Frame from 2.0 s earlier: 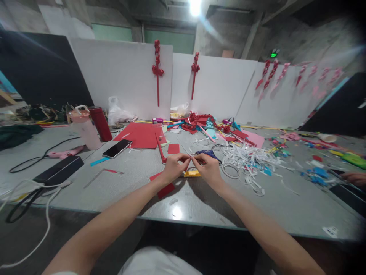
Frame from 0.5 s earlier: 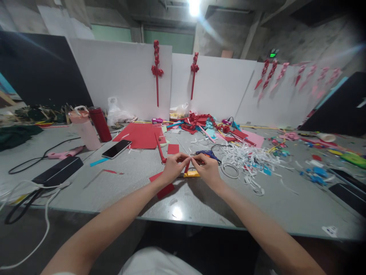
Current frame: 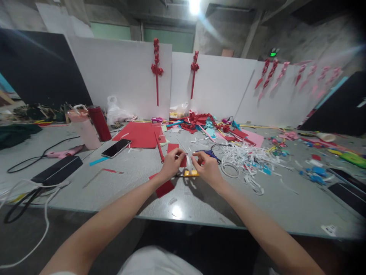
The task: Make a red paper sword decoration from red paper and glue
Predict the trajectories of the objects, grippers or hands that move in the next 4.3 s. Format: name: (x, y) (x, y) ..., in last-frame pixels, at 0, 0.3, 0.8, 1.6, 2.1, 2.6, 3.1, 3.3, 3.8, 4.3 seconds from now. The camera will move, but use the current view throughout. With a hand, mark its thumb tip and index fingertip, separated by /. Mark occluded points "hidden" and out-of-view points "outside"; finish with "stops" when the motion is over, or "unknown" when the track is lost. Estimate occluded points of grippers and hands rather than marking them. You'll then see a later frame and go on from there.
thin roll of white double-sided tape: (189, 162) (183, 163) (188, 162) (195, 164) (195, 169) (194, 171) (195, 171) (195, 171) (194, 171) hidden
left hand: (185, 153)/(185, 156) (183, 151)/(182, 154) (183, 151)/(182, 154) (179, 147)/(178, 150) (177, 146)/(176, 149) stops
right hand: (192, 158)/(192, 157) (185, 163)/(188, 165) (188, 162)/(189, 165) (191, 158)/(194, 165) (192, 158)/(194, 164) (192, 158)/(194, 165) (193, 157)/(195, 164) (193, 157)/(194, 164) (192, 157)/(193, 163) (195, 155)/(195, 160)

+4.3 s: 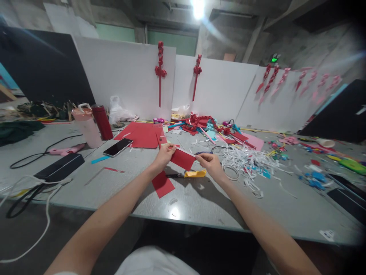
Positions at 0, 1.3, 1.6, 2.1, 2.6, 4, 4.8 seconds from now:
small red paper rectangle: (183, 160) (191, 164) (192, 164) (192, 164) (188, 171) (176, 147) (185, 161)
yellow utility knife: (187, 175) (187, 175) (187, 175) (187, 175) (187, 175) (188, 169) (195, 157)
right hand: (196, 156)/(196, 162) (203, 155)/(200, 160) (204, 156)/(200, 159) (204, 156)/(201, 158) (198, 159)/(197, 166) (190, 172)/(188, 170) (197, 158)/(192, 159)

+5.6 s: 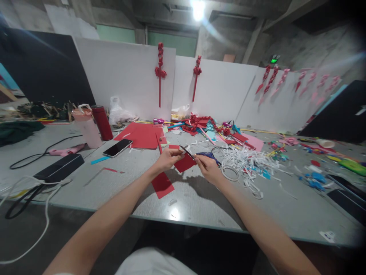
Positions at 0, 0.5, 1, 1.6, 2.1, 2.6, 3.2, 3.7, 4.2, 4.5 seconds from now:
small red paper rectangle: (185, 163) (185, 164) (185, 166) (179, 162) (180, 162) (185, 166) (183, 168) (178, 151) (190, 168) (192, 165)
yellow utility knife: (193, 157) (193, 159) (193, 161) (197, 163) (190, 179) stops
thin roll of white double-sided tape: hidden hidden hidden hidden hidden hidden (199, 152) (188, 165) (181, 171) (181, 171)
left hand: (186, 156)/(187, 155) (186, 158)/(187, 157) (187, 160)/(187, 160) (183, 152)/(185, 153) (184, 154)/(185, 154) (187, 158)/(187, 152) (184, 161)/(181, 163) (175, 147)/(176, 148) (189, 162)/(186, 164) (187, 157)/(186, 160)
right hand: (196, 160)/(190, 157) (194, 161)/(189, 159) (193, 161)/(188, 162) (196, 164)/(193, 165) (194, 165)/(191, 161) (196, 158)/(195, 159) (199, 155)/(198, 156) (189, 166)/(188, 165) (194, 158)/(195, 153) (197, 156)/(196, 160)

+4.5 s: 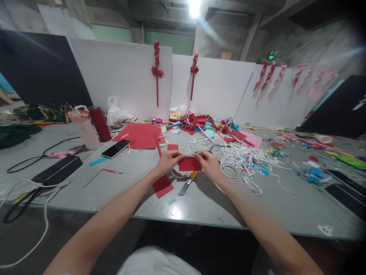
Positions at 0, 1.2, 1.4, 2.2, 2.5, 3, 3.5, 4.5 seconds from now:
left hand: (186, 156)/(184, 159) (185, 155)/(183, 159) (185, 153)/(188, 157) (185, 158)/(186, 157) (185, 159)/(186, 158) (185, 160)/(188, 159) (185, 156)/(186, 158) (190, 165)/(186, 168)

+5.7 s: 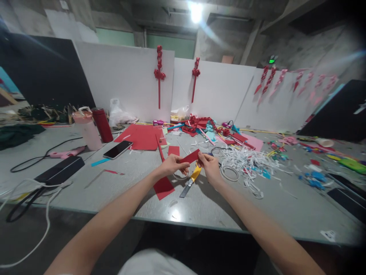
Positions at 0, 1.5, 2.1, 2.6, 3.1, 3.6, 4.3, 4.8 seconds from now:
left hand: (192, 165)/(189, 168) (192, 159)/(191, 164) (191, 161)/(189, 165) (189, 161)/(188, 164) (182, 150)/(185, 156) (187, 159)/(187, 163) (188, 158)/(189, 160) (188, 162)/(192, 164)
right hand: (200, 153)/(198, 162) (193, 156)/(193, 162) (208, 149)/(203, 151) (201, 154)/(200, 156) (196, 156)/(194, 162) (193, 159)/(191, 157) (192, 161)/(189, 159) (191, 162)/(188, 162)

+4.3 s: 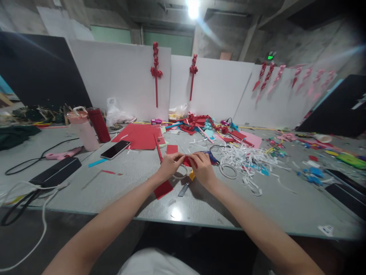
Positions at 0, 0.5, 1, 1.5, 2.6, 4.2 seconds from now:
small red paper rectangle: (186, 161) (188, 163) (189, 164) (189, 164) (189, 165) (185, 152)
left hand: (186, 157)/(187, 159) (187, 161)/(190, 163) (186, 164)/(189, 165) (186, 164)/(189, 165) (185, 164)/(188, 166) (179, 151)/(178, 154)
right hand: (190, 160)/(187, 158) (189, 161)/(186, 160) (189, 162)/(186, 162) (189, 162)/(186, 162) (189, 163)/(186, 163) (255, 150)/(258, 145)

